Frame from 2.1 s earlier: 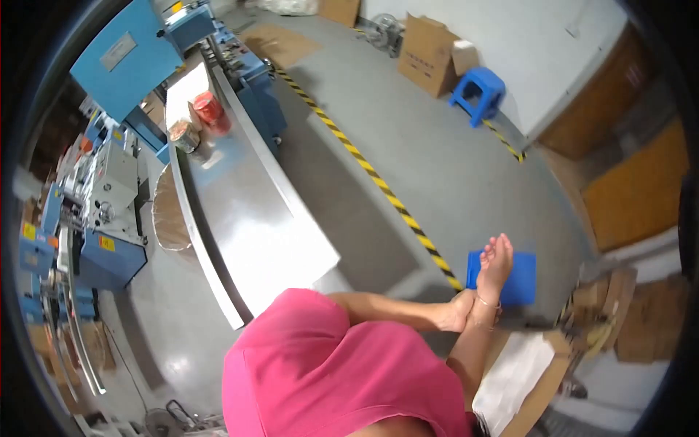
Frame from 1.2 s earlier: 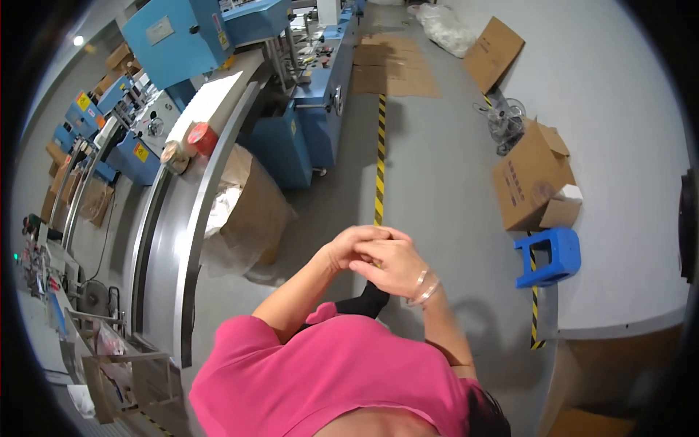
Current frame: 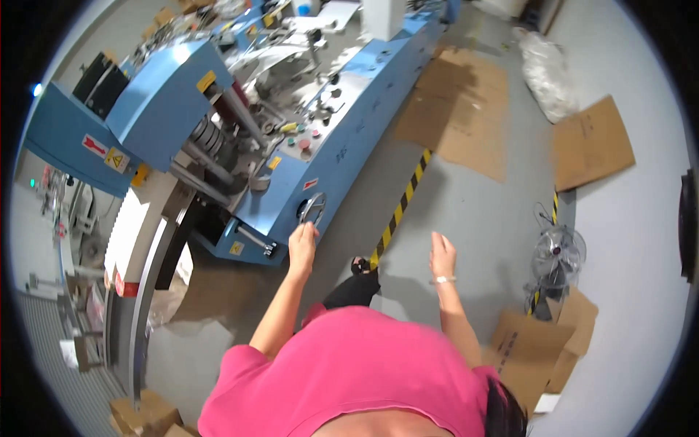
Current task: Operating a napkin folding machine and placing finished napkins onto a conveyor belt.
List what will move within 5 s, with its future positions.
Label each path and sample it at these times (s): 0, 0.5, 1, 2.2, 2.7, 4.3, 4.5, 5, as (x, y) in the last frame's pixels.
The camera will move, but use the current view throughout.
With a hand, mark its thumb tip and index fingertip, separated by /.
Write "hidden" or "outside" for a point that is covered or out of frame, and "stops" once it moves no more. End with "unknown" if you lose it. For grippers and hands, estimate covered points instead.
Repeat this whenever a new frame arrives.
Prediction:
left hand: (310, 224)/(316, 235) (333, 202)/(324, 203) (353, 178)/(346, 186) (339, 190)/(332, 196) (353, 193)/(343, 199) (362, 207)/(358, 215) (362, 229)/(359, 238) (360, 240)/(360, 248)
right hand: (437, 234)/(432, 247) (339, 159)/(337, 152) (323, 150)/(315, 145) (296, 148)/(310, 150) (294, 149)/(307, 149) (336, 128)/(332, 121) stops

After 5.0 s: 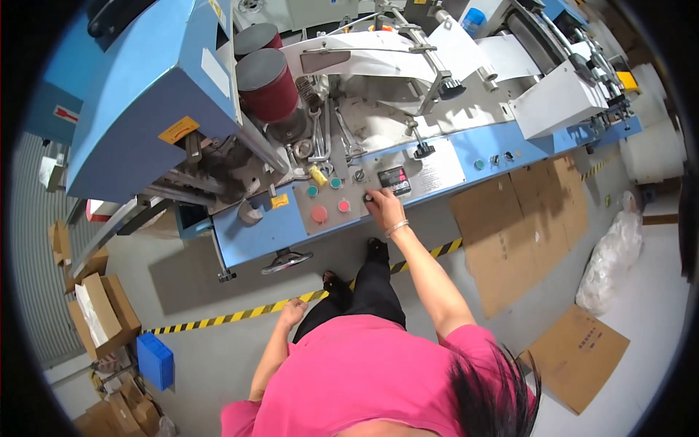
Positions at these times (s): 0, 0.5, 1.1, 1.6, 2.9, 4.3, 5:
large metal hex key: (328, 139) (328, 139) (328, 139) (328, 139) (328, 139) (375, 127) (379, 128)
left hand: (306, 305)/(303, 306) (301, 300)/(300, 301) (302, 301)/(301, 301) (301, 277)/(296, 280) (323, 165)/(313, 161) (379, 145)/(371, 143) (330, 190)/(319, 193)

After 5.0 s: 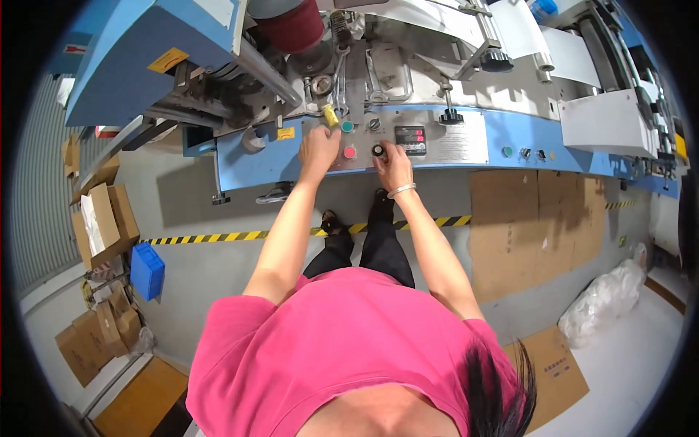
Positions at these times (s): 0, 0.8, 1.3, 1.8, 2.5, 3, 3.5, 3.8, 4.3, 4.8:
yellow-handled screwdriver: (330, 115) (376, 86) stops
left hand: (341, 134)/(329, 135) (363, 95)/(346, 99) (308, 215)/(300, 207) (287, 234)/(284, 239) (293, 233)/(288, 234) (375, 192)/(392, 206) (375, 162)/(366, 149) (380, 157)/(369, 148) stops
right hand: (378, 159)/(383, 142) (379, 159)/(386, 145) (378, 155)/(383, 145) (377, 153)/(387, 146) (393, 164)/(400, 161) (382, 223)/(395, 202) (410, 263)/(406, 272) (393, 265)/(397, 267) stops

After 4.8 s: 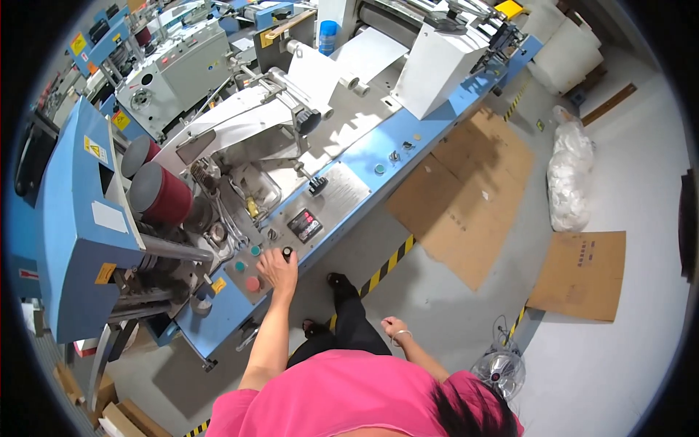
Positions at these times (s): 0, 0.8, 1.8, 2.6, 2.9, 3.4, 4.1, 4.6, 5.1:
left hand: (293, 254)/(281, 254) (295, 249)/(284, 249) (293, 254)/(286, 249) (294, 269)/(278, 259) (291, 281)/(315, 277) (292, 322)/(304, 319) (286, 282)/(291, 293) (284, 281)/(283, 272) (301, 298)/(306, 301)
right hand: (381, 322)/(384, 321) (390, 324)/(392, 322) (388, 326)/(391, 323) (376, 310)/(377, 299) (328, 281)/(324, 269) (369, 300)/(366, 289) (377, 276)/(382, 277) (372, 265)/(374, 267) (368, 260)/(371, 264)

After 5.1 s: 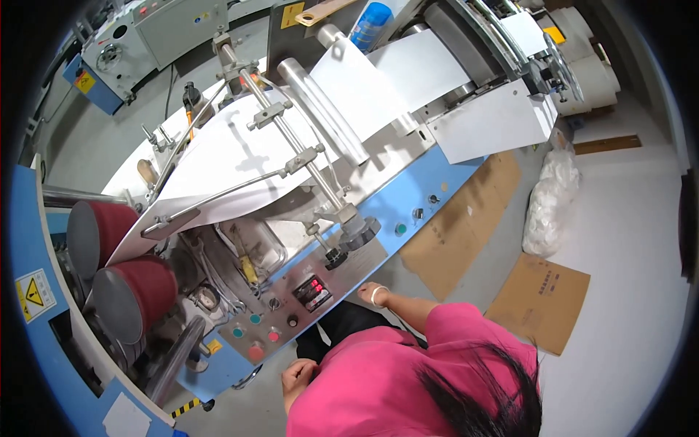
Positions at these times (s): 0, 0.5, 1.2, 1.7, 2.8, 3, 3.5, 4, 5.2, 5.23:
left hand: (310, 366)/(313, 367) (306, 369)/(306, 377) (308, 376)/(303, 383) (293, 378)/(292, 383) (277, 375)/(300, 370) (307, 403)/(323, 395) (309, 379)/(300, 364) (290, 375)/(277, 371) (272, 363)/(276, 367) (271, 364)/(274, 369)
right hand: (359, 293)/(360, 294) (359, 290)/(361, 292) (360, 289)/(362, 290) (359, 302)/(360, 301) (298, 432)/(291, 418) (327, 367)/(321, 360) (358, 347)/(361, 348) (344, 311)/(349, 311) (334, 301)/(335, 301) (334, 301)/(335, 302)

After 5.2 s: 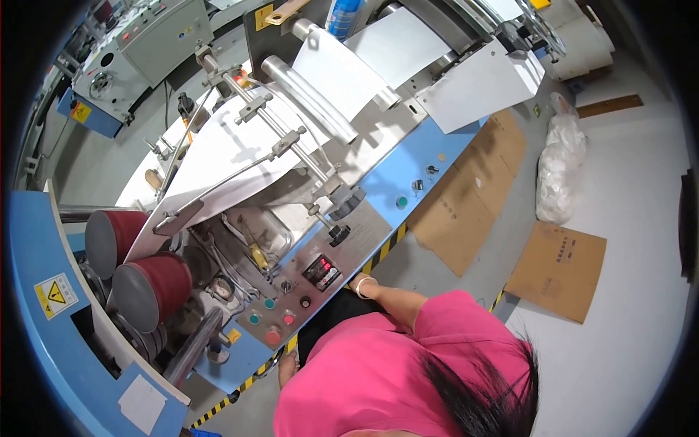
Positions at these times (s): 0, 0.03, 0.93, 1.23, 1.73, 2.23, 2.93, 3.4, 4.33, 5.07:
left hand: (293, 350)/(297, 354) (293, 351)/(296, 356) (296, 352)/(297, 359) (297, 354)/(298, 361) (293, 361)/(281, 358) (300, 333)/(291, 328) (306, 291)/(295, 283) (303, 292)/(294, 282) (308, 304)/(296, 295) (309, 316)/(289, 308)
right hand: (349, 282)/(351, 283) (349, 283)/(351, 283) (352, 282)/(355, 280) (352, 285)/(356, 283) (346, 299)/(352, 300) (329, 354)/(338, 342) (358, 349)/(358, 345) (360, 350)/(359, 345) (371, 328)/(370, 327) (369, 340)/(367, 338)

